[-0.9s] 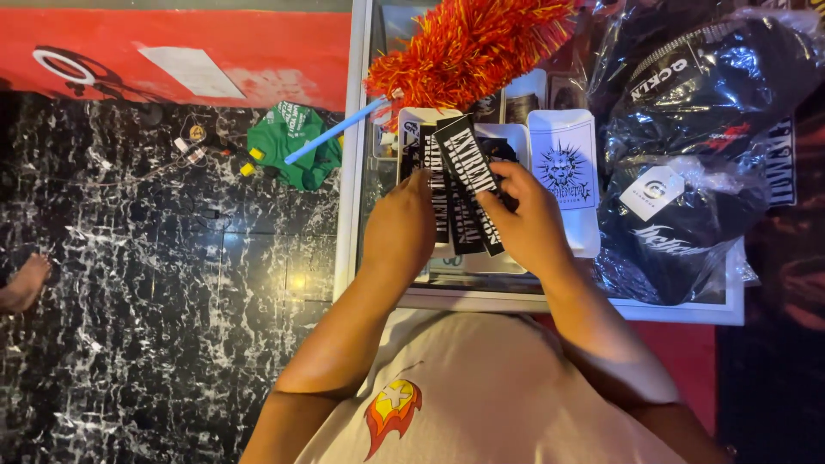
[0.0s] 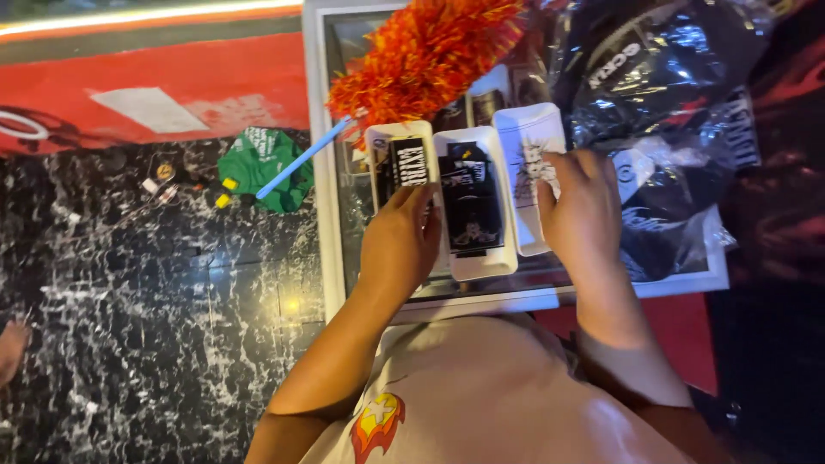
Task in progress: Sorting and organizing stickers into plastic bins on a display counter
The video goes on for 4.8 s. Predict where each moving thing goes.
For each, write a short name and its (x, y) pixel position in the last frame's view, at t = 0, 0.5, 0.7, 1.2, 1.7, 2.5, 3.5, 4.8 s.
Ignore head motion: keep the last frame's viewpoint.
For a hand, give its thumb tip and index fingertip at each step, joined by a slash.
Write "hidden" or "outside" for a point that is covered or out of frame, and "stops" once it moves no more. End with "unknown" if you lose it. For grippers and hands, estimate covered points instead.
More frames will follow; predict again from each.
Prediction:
stack of black Extreme Metal stickers: (406, 178) (411, 195) stops
stack of white spiked-face stickers: (532, 168) (532, 168) (540, 149) (510, 185) (503, 182) (484, 190) (496, 202) (488, 197)
left hand: (438, 215)/(442, 188) (515, 230)/(522, 206) (518, 222)/(520, 196) (492, 196)/(491, 180) (473, 191)/(473, 179) (473, 205)/(476, 191) (470, 202)/(496, 187) (463, 198)/(472, 192)
right hand: (539, 184)/(544, 160) (545, 173)/(558, 141) (551, 171)/(556, 149) (526, 192)/(549, 167) (524, 187)/(540, 183) (505, 192)/(514, 190) (523, 191)/(524, 192) (510, 193)/(521, 206)

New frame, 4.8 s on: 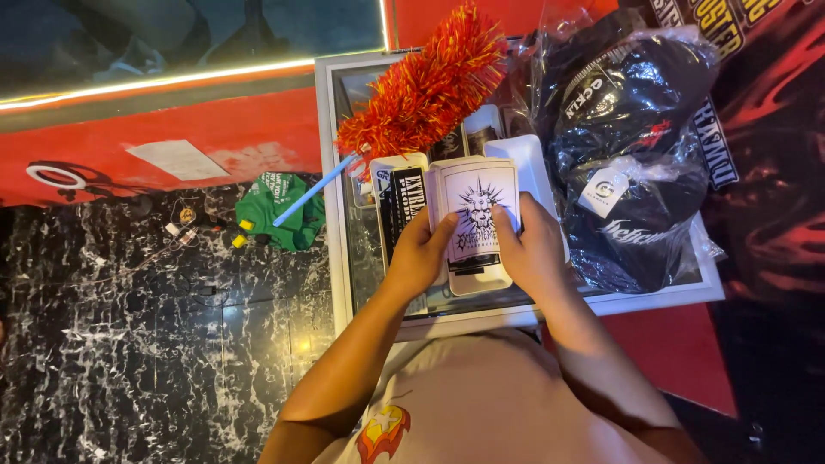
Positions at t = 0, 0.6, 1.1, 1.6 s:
stack of white spiked-face stickers: (476, 210) (483, 202) (498, 189) (490, 182)
left hand: (455, 214)/(463, 209) (452, 208)/(465, 217) (471, 207)/(474, 209) (457, 200)/(464, 207)
right hand: (497, 208)/(509, 220) (514, 193)/(510, 194) (514, 195)/(515, 190) (505, 185)/(513, 186)

